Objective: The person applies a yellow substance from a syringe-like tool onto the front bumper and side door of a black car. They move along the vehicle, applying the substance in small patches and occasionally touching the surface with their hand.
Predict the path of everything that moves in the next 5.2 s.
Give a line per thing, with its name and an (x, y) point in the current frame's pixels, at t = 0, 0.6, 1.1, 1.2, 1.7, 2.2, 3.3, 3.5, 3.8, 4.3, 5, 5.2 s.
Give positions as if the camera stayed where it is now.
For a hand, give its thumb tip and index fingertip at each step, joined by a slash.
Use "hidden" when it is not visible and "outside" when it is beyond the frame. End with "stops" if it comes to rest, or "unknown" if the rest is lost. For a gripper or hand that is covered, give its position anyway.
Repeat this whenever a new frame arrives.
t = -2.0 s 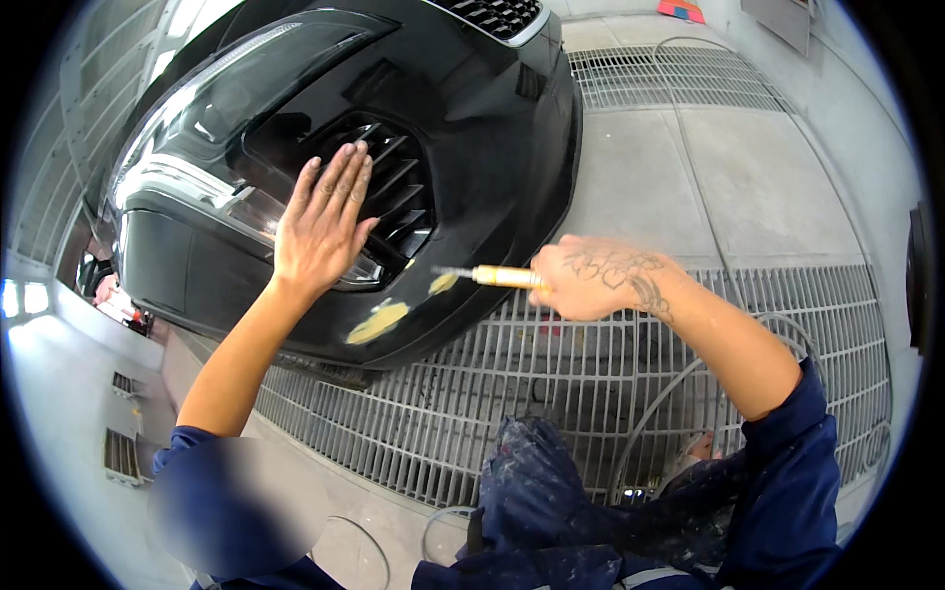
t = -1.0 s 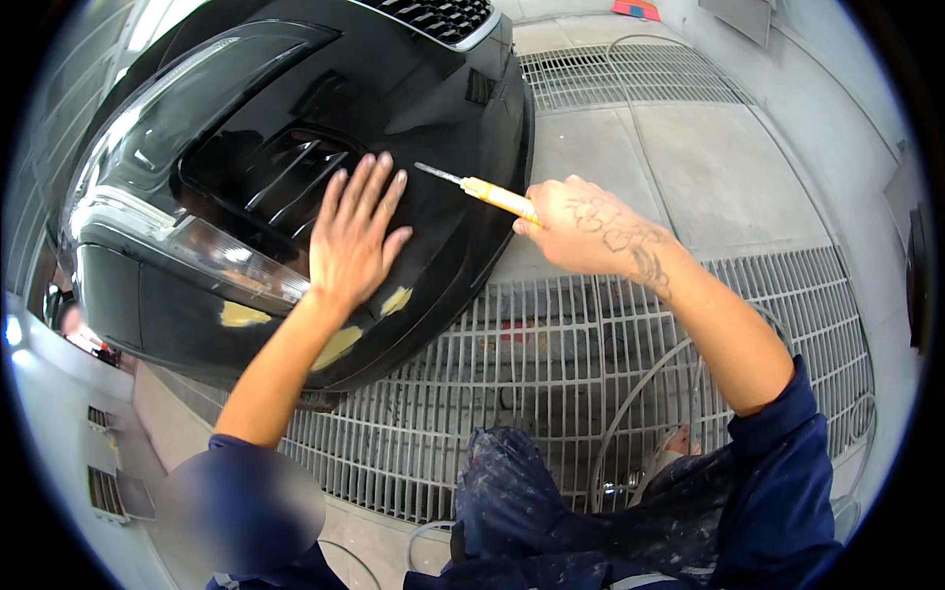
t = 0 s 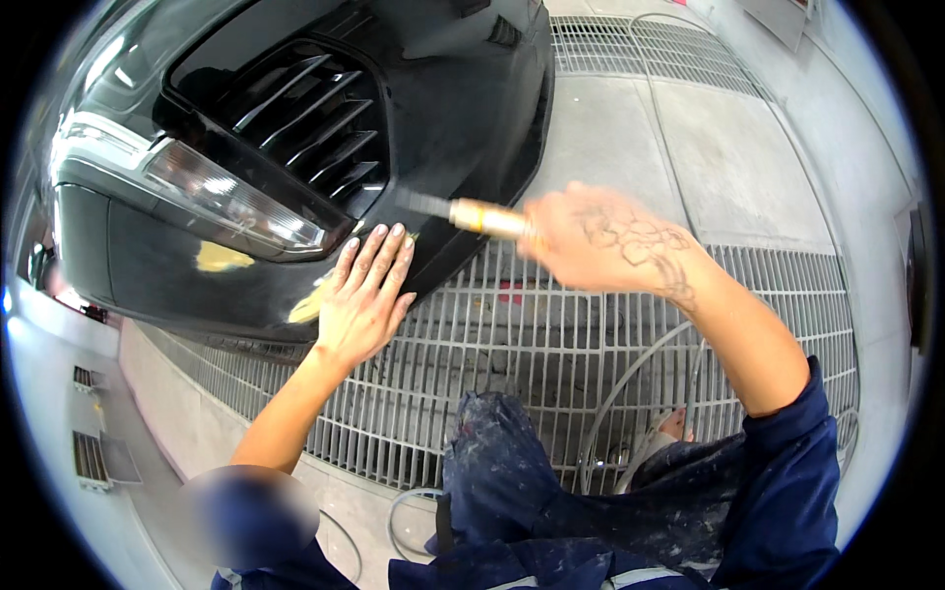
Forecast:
yellow air blow gun: (490, 220) (449, 253) (441, 282) (438, 246) (528, 214) (570, 207) (542, 223) (516, 254) (418, 349) (383, 364) (438, 380) (427, 387)
left hand: (407, 299)/(407, 247) (369, 318)/(361, 267) (385, 320)/(376, 270) (373, 318)/(365, 268) (396, 300)/(381, 246) (469, 202)/(499, 157) (457, 497)/(464, 485) (424, 402)/(446, 410) (376, 328)/(390, 329) (351, 334)/(363, 334) (298, 333)/(313, 346) (329, 326)/(328, 342)
right hand: (527, 249)/(550, 240) (507, 286)/(514, 278) (479, 306)/(498, 296) (474, 274)/(495, 267) (558, 248)/(582, 250) (591, 233)/(619, 235) (568, 241)/(586, 242) (533, 275)/(549, 266) (445, 369)/(462, 356) (403, 385)/(423, 370) (450, 410)/(474, 393) (442, 415)/(461, 397)

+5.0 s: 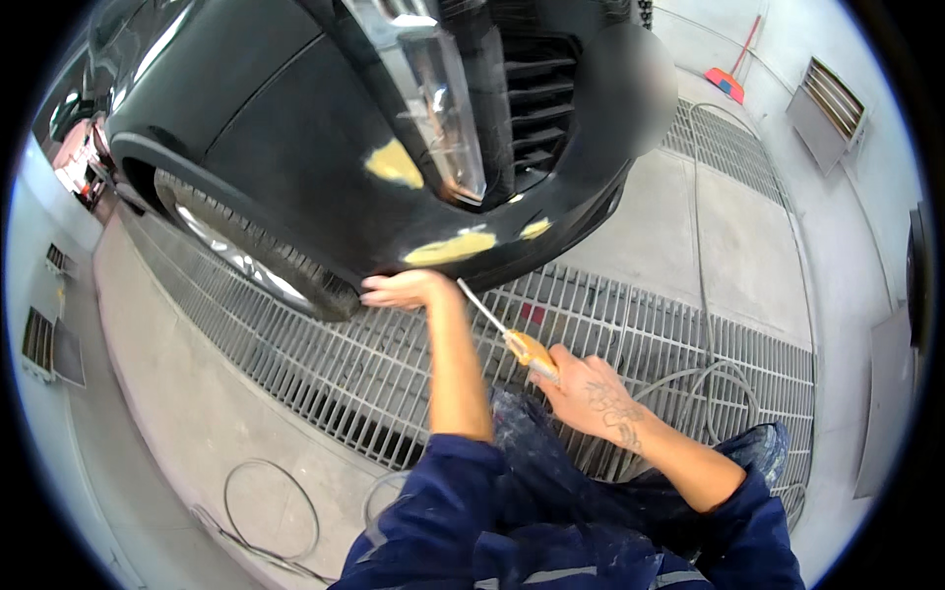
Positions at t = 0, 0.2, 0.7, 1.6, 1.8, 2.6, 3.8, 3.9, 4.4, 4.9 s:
yellow air blow gun: (529, 351) (519, 355) (543, 358) (570, 311) (560, 298) (581, 269) (631, 190) (629, 194) (602, 212) (603, 209)
left hand: (366, 278)/(364, 297) (398, 282)/(382, 299) (449, 250)/(390, 257) (494, 271)/(461, 232) (497, 269)/(479, 228) (438, 247)/(473, 207) (536, 238)/(552, 183) (537, 236)/(553, 179) (514, 263)/(527, 205) (453, 268)/(464, 212)
right hand: (537, 379)/(555, 369) (530, 382)/(546, 370) (553, 386)/(566, 371) (577, 339)/(589, 339) (567, 330)/(578, 331) (588, 296)/(597, 300) (633, 223)/(642, 231) (634, 223)/(642, 231) (605, 255)/(614, 273) (592, 250)/(600, 269)

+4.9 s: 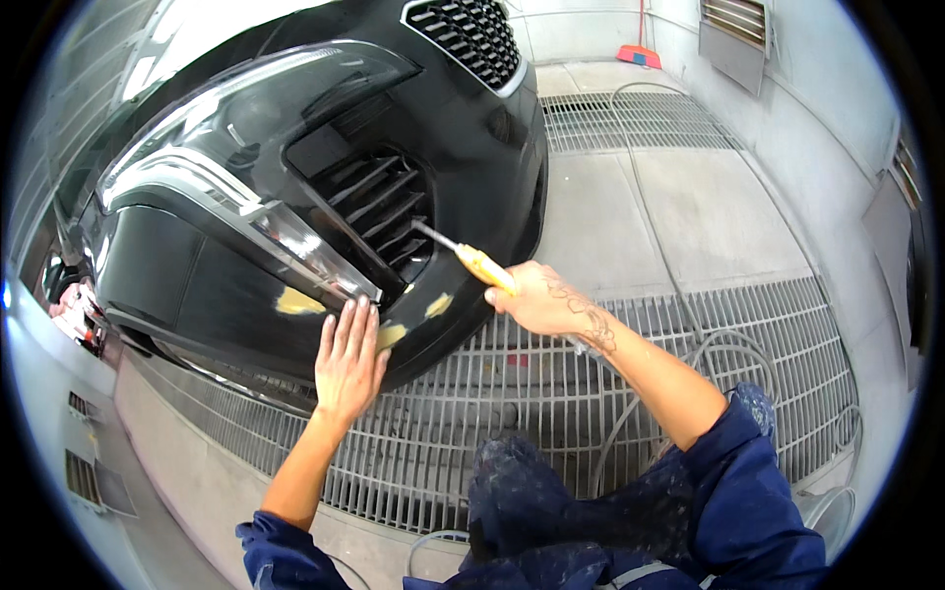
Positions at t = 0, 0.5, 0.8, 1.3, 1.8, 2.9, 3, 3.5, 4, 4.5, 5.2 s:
yellow air blow gun: (484, 267) (486, 239) (466, 213) (491, 339) (490, 334) (483, 380) (510, 353) (547, 308) (465, 394) (416, 399) (471, 389)
left hand: (384, 359)/(372, 313) (488, 507)/(474, 509) (488, 511)/(475, 514) (491, 352)/(500, 345) (477, 345)/(470, 330) (265, 313)/(225, 292) (273, 325)/(230, 310) (405, 405)/(371, 385) (408, 405)/(372, 384) (407, 408)/(372, 387) (410, 402)/(364, 383)
right hand: (483, 308)/(504, 319) (483, 282)/(503, 288) (464, 262)/(490, 280) (492, 365)/(509, 368) (502, 363)/(511, 375) (502, 379)/(527, 381) (527, 367)/(550, 374) (554, 325)/(571, 337) (486, 406)/(508, 407) (433, 404)/(453, 405) (489, 395)/(512, 399)

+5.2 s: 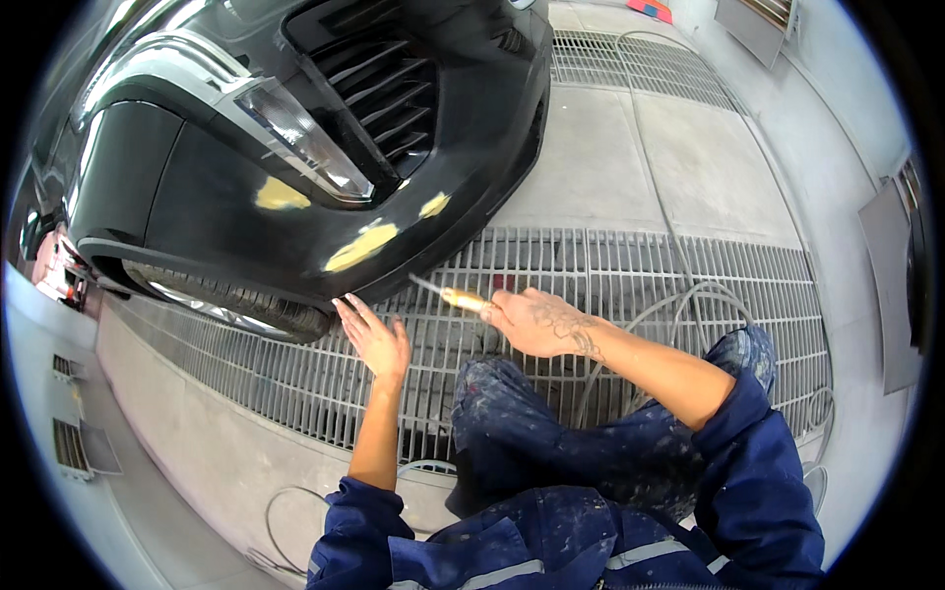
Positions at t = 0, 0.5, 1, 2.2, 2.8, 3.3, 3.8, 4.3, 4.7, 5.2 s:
yellow air blow gun: (465, 301) (484, 291) (469, 302) (521, 232) (468, 289) (447, 303) (455, 296) (454, 286) (451, 309) (442, 319)
left hand: (393, 318)/(345, 296) (394, 323)/(349, 296) (390, 327)/(350, 295) (402, 314)/(372, 279) (424, 303)/(390, 270) (428, 305)/(393, 271) (397, 325)/(379, 280) (426, 302)/(414, 260) (372, 319)/(372, 280) (355, 337)/(324, 302)
right hand: (485, 307)/(507, 315) (501, 299)/(516, 308) (484, 316)/(501, 320) (533, 241)/(546, 258) (488, 300)/(504, 305) (470, 313)/(486, 315) (473, 307)/(490, 309) (474, 301)/(492, 304) (470, 323)/(492, 323) (460, 331)/(483, 329)

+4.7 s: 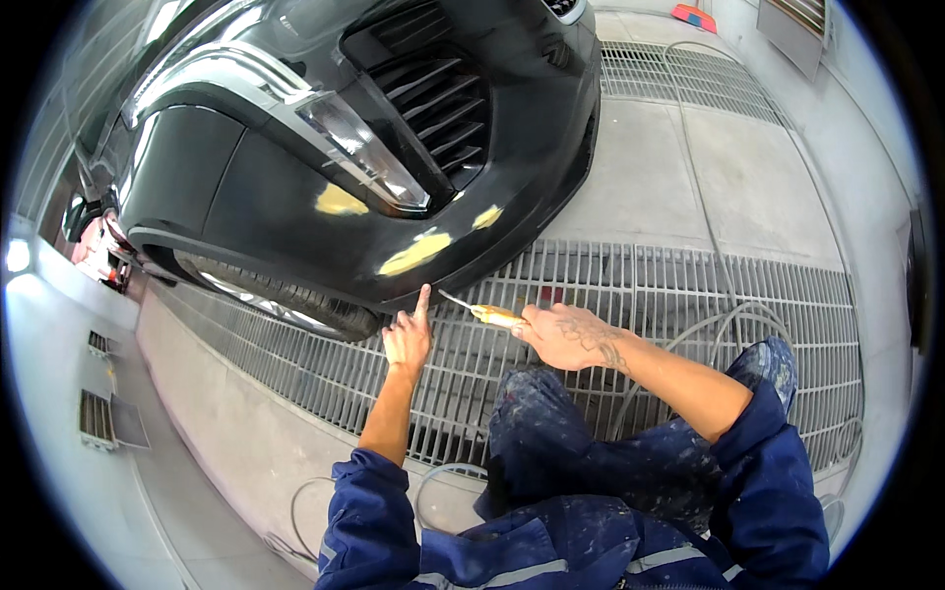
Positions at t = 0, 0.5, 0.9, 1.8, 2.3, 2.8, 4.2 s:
yellow air blow gun: (498, 317) (488, 326) (498, 312) (576, 230) (600, 216) (603, 186) (595, 209)
left hand: (420, 323)/(423, 286) (403, 339)/(375, 303) (417, 317)/(395, 304) (493, 302)/(492, 258) (482, 311)/(483, 266) (441, 339)/(435, 296) (444, 347)/(439, 300)
right hand: (515, 332)/(536, 333) (505, 339)/(527, 339) (514, 330)/(534, 329) (587, 242)/(596, 253) (605, 228)/(610, 239) (609, 193)/(619, 204) (608, 209)/(625, 229)

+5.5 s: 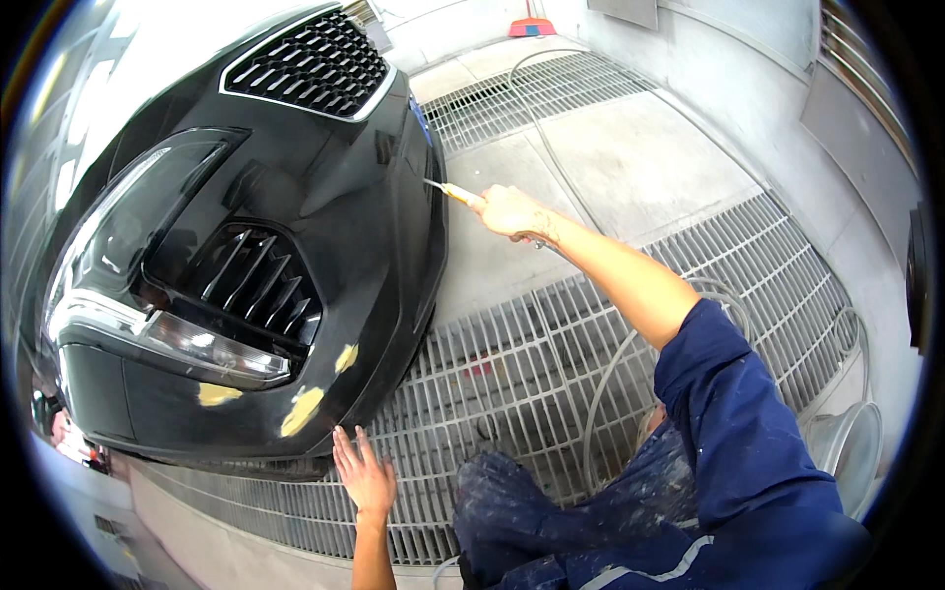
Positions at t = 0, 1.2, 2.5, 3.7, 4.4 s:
yellow air blow gun: (462, 196) (453, 154) (466, 342) (366, 448) (439, 401)
left hand: (384, 464)/(354, 429) (384, 470)/(352, 433) (391, 453)/(356, 423) (375, 472)/(336, 446) (395, 441)/(389, 411)
right hand: (466, 199)/(492, 225) (458, 157)/(472, 179) (478, 347)/(500, 345) (382, 454)/(405, 441) (459, 406)/(482, 393)

